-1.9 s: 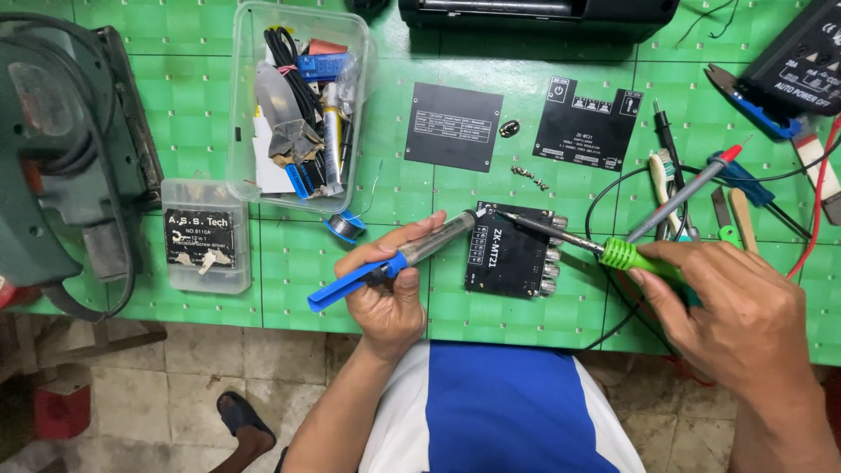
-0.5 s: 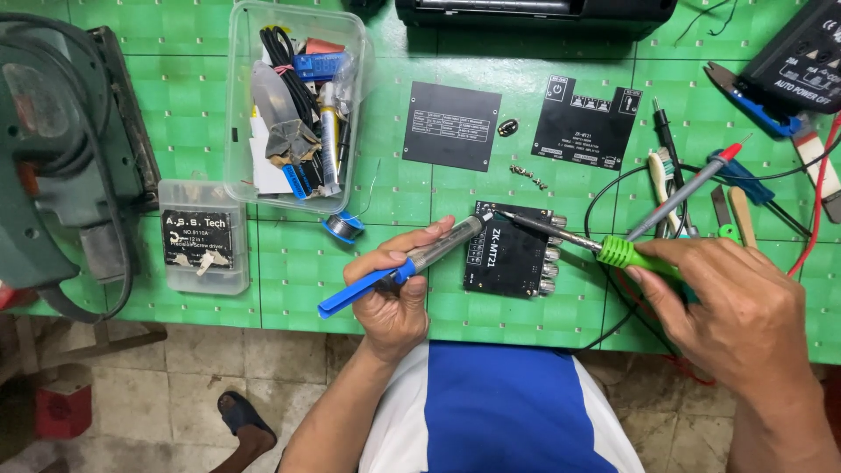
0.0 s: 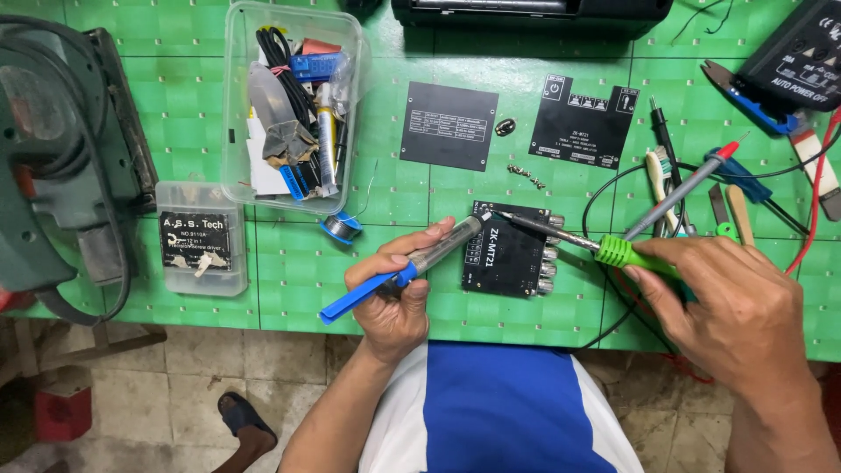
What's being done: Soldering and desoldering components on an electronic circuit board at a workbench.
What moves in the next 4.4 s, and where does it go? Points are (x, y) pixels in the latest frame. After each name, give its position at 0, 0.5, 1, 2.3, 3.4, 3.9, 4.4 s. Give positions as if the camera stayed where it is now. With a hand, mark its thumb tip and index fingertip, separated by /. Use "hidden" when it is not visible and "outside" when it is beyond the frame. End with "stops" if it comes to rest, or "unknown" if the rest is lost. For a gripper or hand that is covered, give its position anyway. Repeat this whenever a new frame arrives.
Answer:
green-handled soldering iron: (612, 251) (612, 251) (611, 250) (631, 258) (613, 246) stops
blue and silver desoldering pump: (407, 272) (422, 282) (431, 287) (313, 288) (413, 243) (422, 242) (432, 251)
left hand: (416, 281)/(400, 265) (432, 292)/(418, 276) (446, 294)/(434, 281) (279, 329)/(295, 274) (428, 238)/(408, 234) (439, 238)/(419, 234) (453, 250)/(429, 246)
right hand: (629, 266)/(642, 251) (627, 268)/(643, 251) (629, 269)/(643, 249) (646, 282)/(664, 259) (632, 268)/(645, 246) stops

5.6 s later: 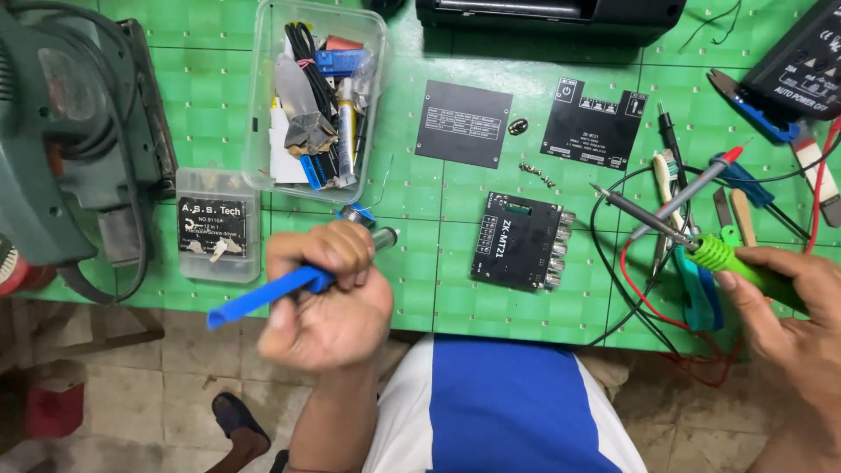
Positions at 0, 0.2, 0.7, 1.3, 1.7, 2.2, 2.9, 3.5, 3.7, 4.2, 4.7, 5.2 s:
green-handled soldering iron: (710, 252) (699, 255) (635, 257) (626, 247) (624, 246) (623, 246) (622, 245) (620, 244) (619, 246) (703, 248) (697, 257) (664, 260)
blue and silver desoldering pump: (317, 277) (329, 256) (390, 232) (425, 225) (432, 221) (438, 219) (437, 218) (432, 223) (430, 224) (317, 267) (316, 255) (337, 241)
left hand: (281, 302)/(329, 271) (315, 267)/(309, 231) (404, 233)/(381, 213) (442, 226)/(423, 216) (450, 219)/(434, 213) (457, 214)/(437, 211) (450, 219)/(434, 210) (446, 220)/(430, 213) (441, 214)/(424, 214) (248, 320)/(340, 276) (303, 258)/(296, 227) (330, 255)/(330, 222)
right hand: (729, 273)/(747, 250) (717, 277)/(737, 254) (653, 278)/(666, 257) (643, 269)/(659, 250) (644, 269)/(659, 249) (642, 270)/(657, 247) (639, 266)/(650, 246) (637, 266)/(649, 246) (636, 267)/(649, 248) (723, 266)/(737, 243) (718, 275)/(731, 254) (683, 276)/(697, 255)

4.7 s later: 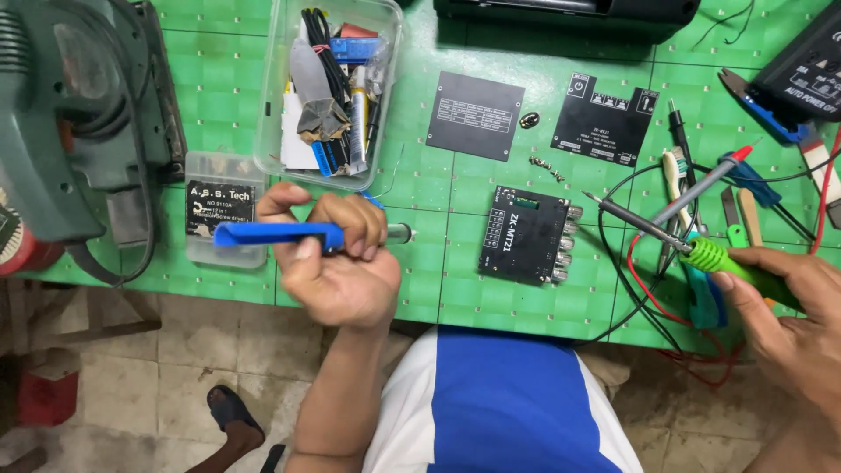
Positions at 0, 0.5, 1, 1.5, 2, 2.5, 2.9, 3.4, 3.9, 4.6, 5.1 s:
green-handled soldering iron: (704, 255) (672, 256) (634, 241) (632, 238) (631, 236) (633, 233) stops
blue and silver desoldering pump: (330, 236) (353, 222) (432, 203) (439, 199) (447, 197) (449, 197) (447, 197) (446, 196) (432, 199) stops
left hand: (317, 239)/(311, 207) (347, 235)/(346, 204) (446, 198)/(435, 193) (453, 193)/(444, 192) (465, 192)/(453, 191) (465, 191)/(456, 190) (463, 191)/(454, 190) (462, 191)/(453, 189) (449, 191)/(440, 190) stops
right hand: (725, 273)/(738, 253) (691, 273)/(705, 252) (650, 263)/(666, 242) (650, 262)/(666, 239) (652, 263)/(667, 235) (659, 262)/(660, 227) (656, 248)/(664, 225) (650, 250)/(663, 224) (656, 256)/(663, 227) (653, 247)/(664, 224) (650, 248)/(664, 224)

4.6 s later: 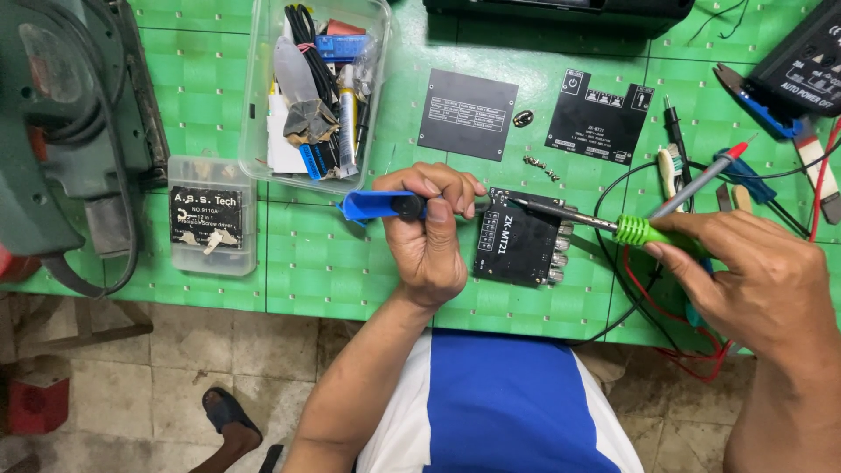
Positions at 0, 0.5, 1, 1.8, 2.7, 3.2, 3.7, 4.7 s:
green-handled soldering iron: (631, 231) (631, 230) (628, 227) (626, 227) (731, 240) (640, 225) (632, 209) (666, 222)
black ZK-MT21 amplifier circuit board: (520, 238) (520, 238) (520, 238) (520, 238) (520, 238) (520, 238) (526, 235) (546, 240)
left hand: (438, 200)/(429, 198) (439, 200)/(431, 198) (441, 200)/(432, 198) (463, 197)/(445, 197) (445, 191)/(428, 147) (472, 203)/(459, 178) (492, 225)/(482, 207) (508, 235)/(500, 215)
right hand: (649, 249)/(660, 225) (646, 250)/(659, 226) (649, 249)/(658, 223) (644, 250)/(656, 227) (690, 264)/(703, 287) (600, 230)/(585, 232) (584, 225)/(590, 202) (607, 232)/(609, 220)

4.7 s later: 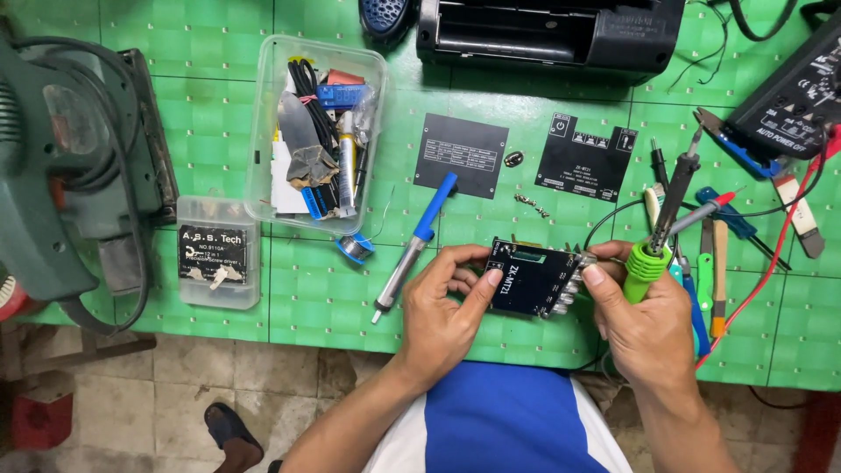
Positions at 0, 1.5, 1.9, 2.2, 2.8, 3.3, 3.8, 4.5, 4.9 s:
green-handled soldering iron: (648, 259) (626, 262) (655, 270) (629, 278) (621, 274) (628, 275) (624, 288) (632, 278) (641, 267)
black ZK-MT21 amplifier circuit board: (532, 279) (508, 288) (534, 296) (545, 287) (545, 286) (538, 287) (537, 296) (543, 295) (550, 290)
left hand: (496, 274)/(489, 253) (498, 306)/(510, 241) (543, 316)/(532, 245) (559, 315)/(549, 253) (552, 314)/(531, 244) (553, 350)/(515, 248) (538, 285)/(533, 264) (542, 340)/(540, 258) (555, 341)/(540, 250)
right hand: (593, 268)/(595, 255) (567, 275)/(560, 266) (586, 283)/(567, 259) (553, 300)/(553, 274) (557, 297)/(569, 276) (564, 299)/(575, 280) (561, 310)/(566, 285) (569, 305)/(572, 277) (576, 292)/(574, 272)

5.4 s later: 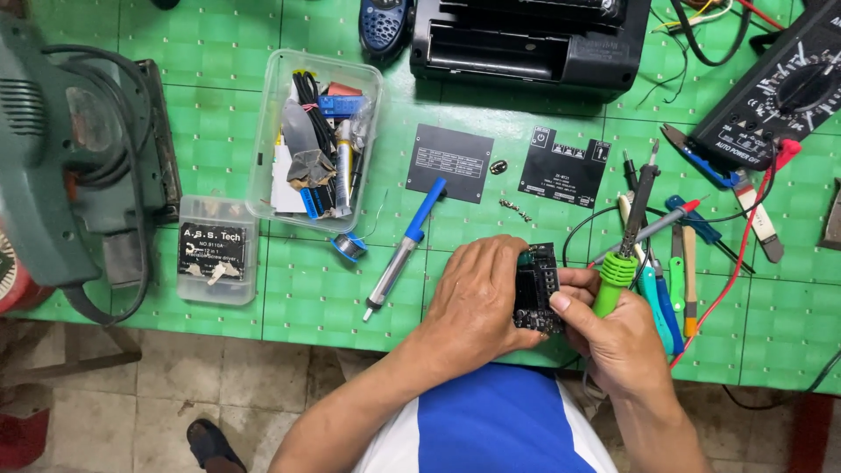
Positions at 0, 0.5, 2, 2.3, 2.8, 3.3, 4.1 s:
green-handled soldering iron: (619, 269) (631, 294) (578, 317) stops
black ZK-MT21 amplifier circuit board: (532, 288) (485, 277) (477, 270) stops
left hand: (541, 336)/(523, 250) (453, 318)/(508, 237) (447, 288)/(496, 231) (448, 289)/(497, 230) (448, 288)/(497, 230) (451, 288)/(495, 232) (458, 290)/(497, 229)
right hand: (558, 295)/(555, 276) (604, 315)/(590, 292) (592, 342)/(592, 315) (590, 342)/(591, 314) (589, 341)/(591, 312) stops

